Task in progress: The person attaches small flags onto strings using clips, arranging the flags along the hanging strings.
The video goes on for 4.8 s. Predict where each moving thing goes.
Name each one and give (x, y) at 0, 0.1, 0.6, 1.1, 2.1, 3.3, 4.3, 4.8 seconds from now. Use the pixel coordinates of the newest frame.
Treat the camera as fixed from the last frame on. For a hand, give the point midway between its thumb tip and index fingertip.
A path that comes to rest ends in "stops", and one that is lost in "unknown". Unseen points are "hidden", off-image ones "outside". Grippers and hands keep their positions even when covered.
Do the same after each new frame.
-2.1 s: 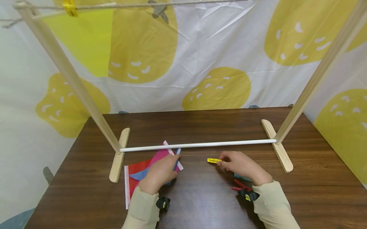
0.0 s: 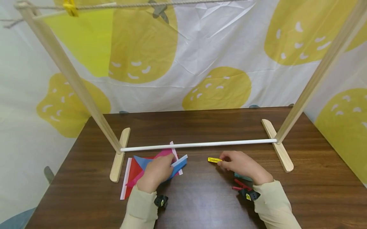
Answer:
blue triangular flag: (164, 170) (164, 169) (164, 167) (162, 165) (167, 163) (169, 160) stops
yellow clothespin: (216, 160) (216, 160) (215, 160) (216, 161) (215, 161) (219, 155) (221, 152) (222, 148)
left hand: (177, 162) (176, 161) (179, 158) (176, 159) (171, 157) (170, 150) (168, 147) (169, 146)
right hand: (219, 162) (220, 161) (220, 161) (221, 161) (220, 161) (224, 155) (225, 151) (227, 149)

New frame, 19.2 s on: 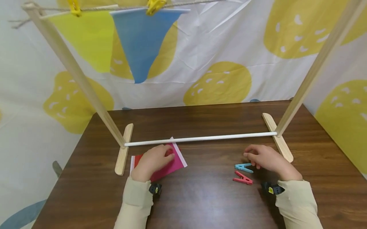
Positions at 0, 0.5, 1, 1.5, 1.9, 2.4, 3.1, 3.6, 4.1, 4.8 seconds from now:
pink triangular flag: (171, 163) (171, 163) (167, 159) (165, 163) (161, 164) (157, 162) (158, 157) (157, 157) (158, 156) (161, 152)
red triangular flag: (138, 161) (138, 161) (138, 161) (142, 166) (143, 162) (144, 155) (144, 151) (145, 151) (147, 149) (141, 157)
light blue clothespin: (244, 167) (244, 167) (242, 167) (241, 167) (241, 165) (242, 163) (240, 159) (240, 158) stops
right hand: (242, 152) (242, 157) (239, 159) (240, 161) (241, 162) (243, 160) (243, 157) stops

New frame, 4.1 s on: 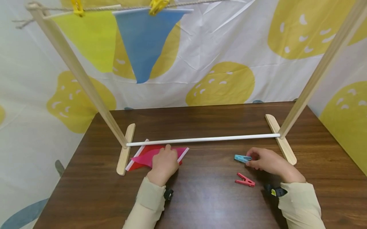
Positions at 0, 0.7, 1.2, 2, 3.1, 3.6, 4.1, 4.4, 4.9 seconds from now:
pink triangular flag: (159, 157) (163, 153) (166, 152) (170, 156) (168, 161) (167, 160) (169, 156) (171, 155) (175, 159)
red triangular flag: (149, 150) (143, 157) stops
light blue clothespin: (243, 158) (242, 157) (242, 156) (244, 155) (241, 152) (241, 152) (242, 150) (241, 148) (237, 146)
left hand: (179, 158) (175, 152) (180, 155) (173, 157) (170, 156) (168, 153) (169, 150) (169, 147) (172, 147)
right hand: (245, 159) (244, 157) (243, 156) (246, 154) (245, 153) (246, 153) (246, 151) (244, 150) (240, 147)

